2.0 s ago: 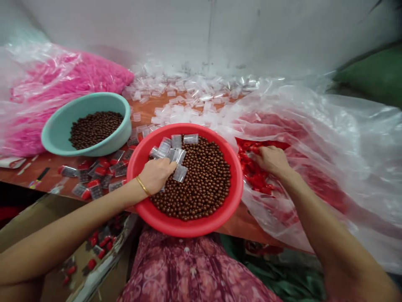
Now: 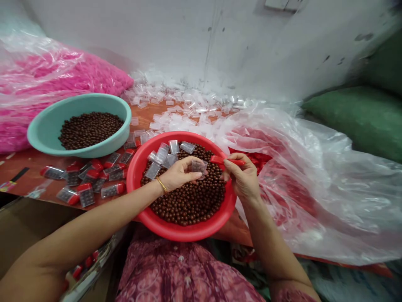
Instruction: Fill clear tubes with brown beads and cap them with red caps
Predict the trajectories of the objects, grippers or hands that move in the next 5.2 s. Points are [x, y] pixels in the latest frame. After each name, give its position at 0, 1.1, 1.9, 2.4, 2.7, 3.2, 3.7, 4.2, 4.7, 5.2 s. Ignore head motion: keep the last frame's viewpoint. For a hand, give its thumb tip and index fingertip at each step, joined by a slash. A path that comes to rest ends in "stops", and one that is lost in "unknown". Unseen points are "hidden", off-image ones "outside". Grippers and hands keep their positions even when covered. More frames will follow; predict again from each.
clear bead tube: [198, 167] [194, 174] [194, 183] [94, 179] hidden hidden hidden hidden hidden hidden
red cap: [217, 159] [201, 171] [200, 183] [99, 171] hidden hidden hidden hidden hidden hidden
clear bead tube: hidden hidden hidden [172, 160] [172, 160] [181, 160] [184, 179] [200, 164] [202, 171] [201, 171]
red cap: hidden hidden hidden hidden [254, 169] [254, 172] [271, 180] [257, 173] [214, 161] [209, 166]
left hand: [208, 176]/[204, 166] [204, 183]/[202, 178] [195, 188]/[193, 187] [105, 171]/[105, 172] [163, 167]/[156, 168] [180, 162]/[179, 156] [185, 177]/[180, 178] [201, 169]/[201, 169] [210, 180]/[206, 171] [207, 177]/[206, 175]
right hand: [223, 160]/[227, 161] [211, 179]/[199, 167] [218, 157]/[192, 146] [242, 172]/[243, 169] [246, 170]/[248, 169] [253, 169]/[247, 165] [256, 171]/[259, 175] [253, 171]/[249, 173] [215, 166]/[205, 159] [212, 170]/[200, 162]

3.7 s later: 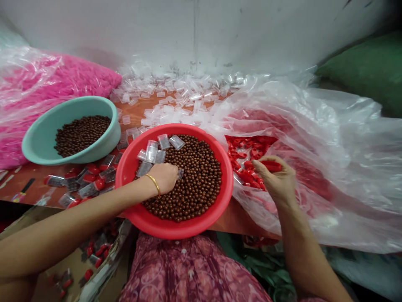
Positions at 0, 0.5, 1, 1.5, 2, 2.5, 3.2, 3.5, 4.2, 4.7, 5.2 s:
clear bead tube: [179, 174] [194, 156] [191, 165] [190, 165] [189, 172] [193, 181] [114, 173] hidden hidden hidden hidden
red cap: [270, 166] [253, 161] [201, 153] [195, 159] [194, 168] [200, 180] [122, 165] hidden hidden hidden hidden
clear bead tube: [149, 185] [149, 185] [149, 185] [149, 185] [149, 185] [149, 185] [149, 185] [149, 185] [164, 181] [183, 157] [185, 162]
red cap: hidden hidden hidden hidden hidden hidden hidden hidden [273, 153] [236, 164] [203, 157]
left hand: [178, 172]/[174, 174] [195, 162]/[195, 162] [197, 175]/[196, 164] [195, 172]/[195, 169] [193, 180]/[189, 176] [195, 191]/[191, 191] [141, 173]/[142, 165] unknown
right hand: [253, 159]/[258, 162] [248, 159]/[245, 162] [202, 158]/[192, 152] [199, 164]/[188, 156] [194, 175]/[190, 165] [204, 144]/[181, 145] [237, 151]/[229, 149] [241, 162]/[233, 159] [260, 154]/[264, 156] [243, 167]/[245, 164] [209, 162]/[206, 152]

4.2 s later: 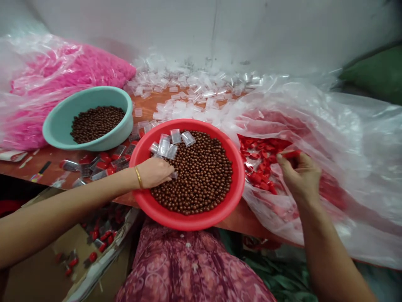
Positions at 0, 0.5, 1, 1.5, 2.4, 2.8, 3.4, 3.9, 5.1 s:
clear bead tube: [173, 174] [193, 152] [199, 157] [198, 156] [200, 160] [195, 161] [196, 167] [202, 174] [107, 187]
red cap: [290, 155] [250, 163] [218, 153] [204, 150] [207, 155] [200, 157] [200, 164] [209, 172] [117, 187]
left hand: [172, 176]/[168, 177] [201, 158]/[199, 157] [208, 166]/[202, 157] [207, 165]/[203, 160] [204, 168]/[211, 156] [203, 170]/[200, 163] [200, 174]/[207, 170] [201, 181]/[201, 179] [107, 183]/[104, 177]
right hand: [275, 156]/[279, 158] [258, 167]/[259, 164] [224, 158]/[221, 149] [216, 160]/[206, 146] [213, 153]/[211, 159] [203, 158]/[193, 151] [201, 166]/[191, 161] [214, 136]/[191, 135] [255, 163]/[248, 160]

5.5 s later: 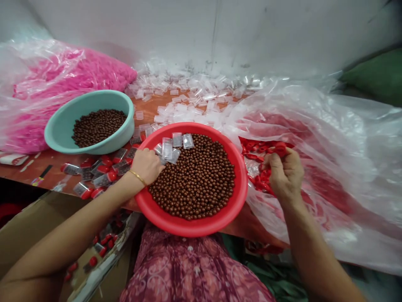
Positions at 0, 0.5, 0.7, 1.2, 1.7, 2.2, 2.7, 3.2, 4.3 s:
clear bead tube: [161, 161] [190, 162] [203, 162] [203, 164] [200, 169] [203, 174] [202, 176] hidden hidden
red cap: [278, 151] [220, 153] [217, 153] [209, 154] [204, 164] [208, 172] [207, 174] hidden hidden
clear bead tube: [174, 156] [174, 156] [174, 156] [174, 156] [174, 156] [174, 156] [174, 156] [174, 156] [199, 158]
left hand: [165, 167]/[154, 164] [185, 176]/[187, 177] [204, 169]/[203, 167] [205, 172]/[205, 166] [204, 175]/[204, 172] [206, 181]/[203, 178] [205, 180]/[204, 173] unknown
right hand: [269, 155]/[266, 150] [219, 159]/[213, 152] unknown

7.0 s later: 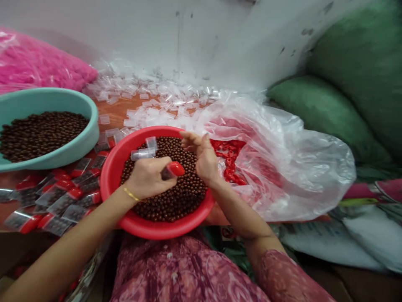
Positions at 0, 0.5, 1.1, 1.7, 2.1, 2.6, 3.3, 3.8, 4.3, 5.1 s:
clear bead tube: [168, 172] [55, 183] hidden hidden hidden hidden hidden hidden hidden hidden
red cap: [176, 169] [65, 175] hidden hidden hidden hidden hidden hidden hidden hidden
clear bead tube: hidden [160, 171] [165, 173] [167, 175] [172, 169] [177, 161] [179, 165] [178, 171] [175, 170] [178, 177]
red cap: hidden hidden [237, 153] [223, 157] [216, 161] [208, 158] [185, 157] [183, 165] [180, 166] [184, 174]
left hand: [171, 174]/[165, 173] [79, 173]/[72, 168] [167, 170]/[157, 176] [166, 178]/[163, 175] [177, 169]/[173, 172] [180, 169]/[180, 162] [184, 173]/[185, 167] [180, 178]/[177, 175] [181, 175]/[177, 175] [179, 182]/[181, 173]
right hand: [204, 133]/[181, 136] [234, 165]/[228, 162] [231, 157]/[232, 156] [220, 159]/[222, 156] [218, 167]/[219, 162] [207, 164]/[206, 160] [188, 160]/[178, 157] [182, 172]/[180, 166] [181, 171]/[174, 162] [170, 143]/[159, 142]

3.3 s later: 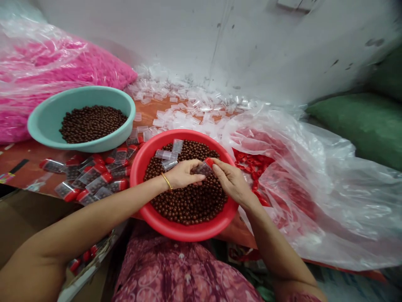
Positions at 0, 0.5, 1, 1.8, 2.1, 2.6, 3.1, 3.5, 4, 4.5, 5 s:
clear bead tube: [202, 169] [200, 175] [197, 174] [199, 182] [196, 172] [102, 163] hidden hidden hidden hidden hidden
red cap: [210, 163] [205, 171] [203, 171] [206, 180] [202, 169] [106, 159] hidden hidden hidden hidden hidden
clear bead tube: [170, 163] [170, 163] [170, 163] [170, 163] [170, 163] [170, 163] [170, 163] [177, 175] [187, 169] [183, 183] [187, 194]
clear bead tube: [163, 154] [163, 154] [163, 154] [163, 154] [163, 154] [163, 154] [173, 158] [182, 161] [200, 163] [183, 162] [183, 162]
red cap: hidden hidden hidden hidden hidden hidden [263, 180] [250, 171] [212, 158] [218, 146] [221, 156]
left hand: [206, 179]/[207, 173] [200, 183]/[197, 180] [202, 181]/[198, 179] [199, 187]/[202, 178] [199, 175]/[196, 172] [118, 157]/[115, 148] [169, 158]/[177, 154] [185, 167]/[185, 162] [193, 174]/[182, 179] [186, 187]/[186, 189] [183, 193]/[192, 192]
right hand: [213, 166]/[202, 162] [205, 177]/[202, 171] [204, 177]/[197, 166] [198, 147]/[186, 144] [228, 139]/[199, 139] [244, 186]/[246, 189] [262, 181]/[263, 179] [237, 175]/[237, 168] [208, 162]/[210, 163] [208, 145]/[207, 153] [212, 155]/[209, 158]

